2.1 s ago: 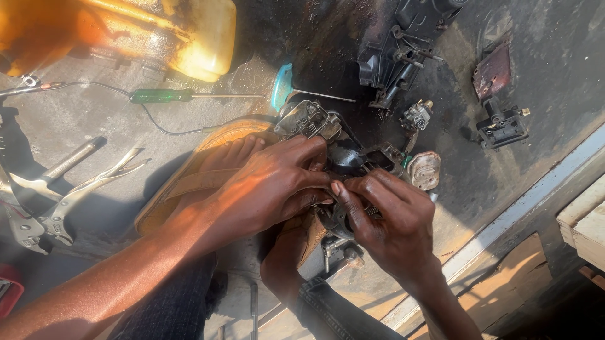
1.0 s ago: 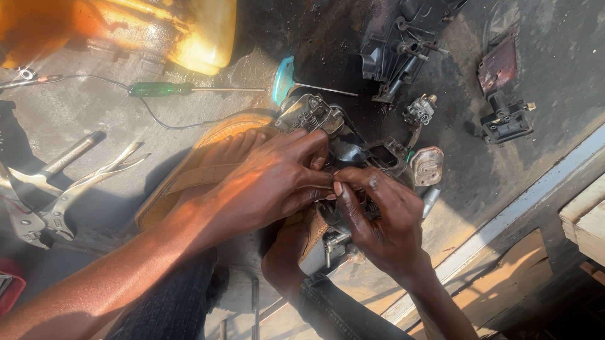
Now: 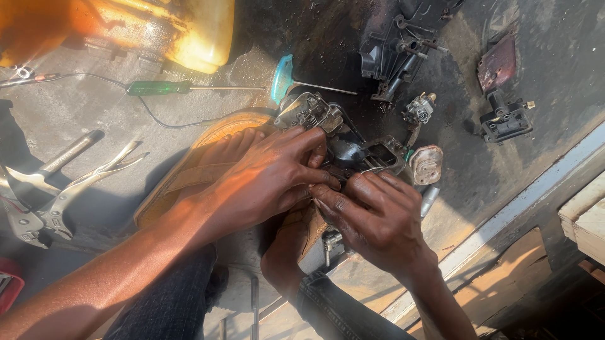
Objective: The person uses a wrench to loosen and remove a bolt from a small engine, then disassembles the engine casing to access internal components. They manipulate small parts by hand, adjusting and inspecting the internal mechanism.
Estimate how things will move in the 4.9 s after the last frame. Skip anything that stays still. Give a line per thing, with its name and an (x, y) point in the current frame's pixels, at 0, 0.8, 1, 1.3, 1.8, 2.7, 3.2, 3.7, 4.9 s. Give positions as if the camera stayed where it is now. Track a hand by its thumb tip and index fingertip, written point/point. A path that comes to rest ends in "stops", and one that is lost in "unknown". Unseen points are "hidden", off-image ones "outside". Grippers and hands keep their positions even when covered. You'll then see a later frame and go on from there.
left hand: (317, 202)/(334, 183) (313, 203)/(340, 180) (315, 204)/(337, 181) (320, 203)/(339, 185) (313, 204)/(338, 183) (313, 201)/(345, 176) (313, 190)/(330, 167) (311, 192)/(326, 168) (309, 192)/(320, 170)
right hand: (324, 207)/(317, 190) (318, 219)/(313, 200) (317, 210)/(318, 196) (332, 198)/(342, 189) (325, 217)/(335, 200) (333, 195)/(339, 179) (346, 207)/(353, 198) (332, 224)/(343, 207) (328, 209)/(338, 220)

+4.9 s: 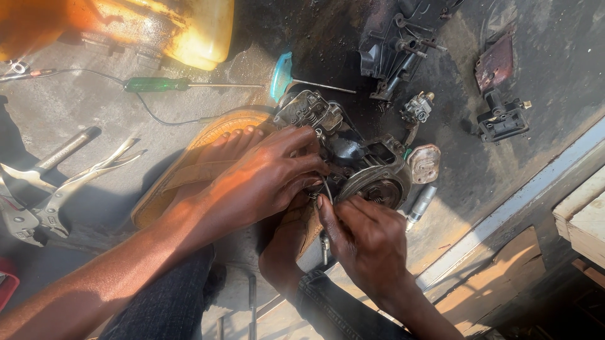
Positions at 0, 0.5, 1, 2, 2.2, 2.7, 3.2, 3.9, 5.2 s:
small engine block: (346, 154) (346, 154) (347, 154) (346, 153) (345, 152) (345, 157) (343, 157) (345, 161) (336, 168)
small L-shaped hex key: (328, 191) (327, 186) (330, 185) (330, 190) (327, 183) hidden hidden hidden (319, 199)
left hand: (308, 190)/(319, 167) (306, 189)/(318, 167) (308, 189)/(321, 171) (315, 191)/(324, 165) (305, 191)/(313, 134) (297, 197)/(345, 112) (291, 199)/(341, 111) (307, 206)/(336, 121) (291, 205)/(324, 125)
right hand: (327, 207)/(337, 218) (325, 205)/(330, 192) (340, 196)/(348, 190) (340, 214)/(337, 203) (339, 214)/(327, 198) (336, 209)/(326, 202) (316, 220)/(323, 201) (303, 198)/(329, 201) (326, 211)/(336, 219)

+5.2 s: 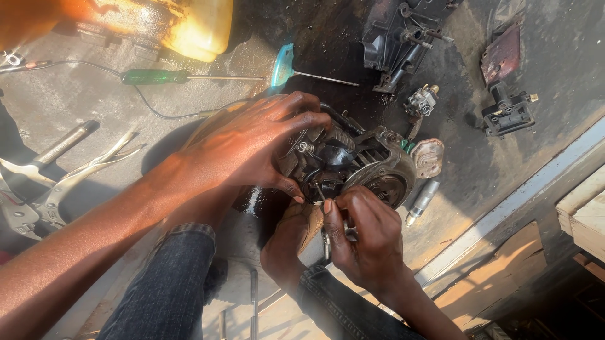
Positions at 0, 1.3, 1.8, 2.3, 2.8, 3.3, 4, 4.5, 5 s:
small L-shaped hex key: (320, 194) (352, 188) (354, 186) (352, 186) (351, 189) (351, 185) (357, 189) (352, 190) (350, 187)
right hand: (328, 205)/(338, 214) (372, 210)/(364, 196) (383, 204)/(369, 190) (381, 199)/(364, 192) (373, 210)/(361, 202) (384, 216)/(371, 202) (371, 193)/(371, 177) (368, 188)/(377, 198) (376, 203)/(368, 190)

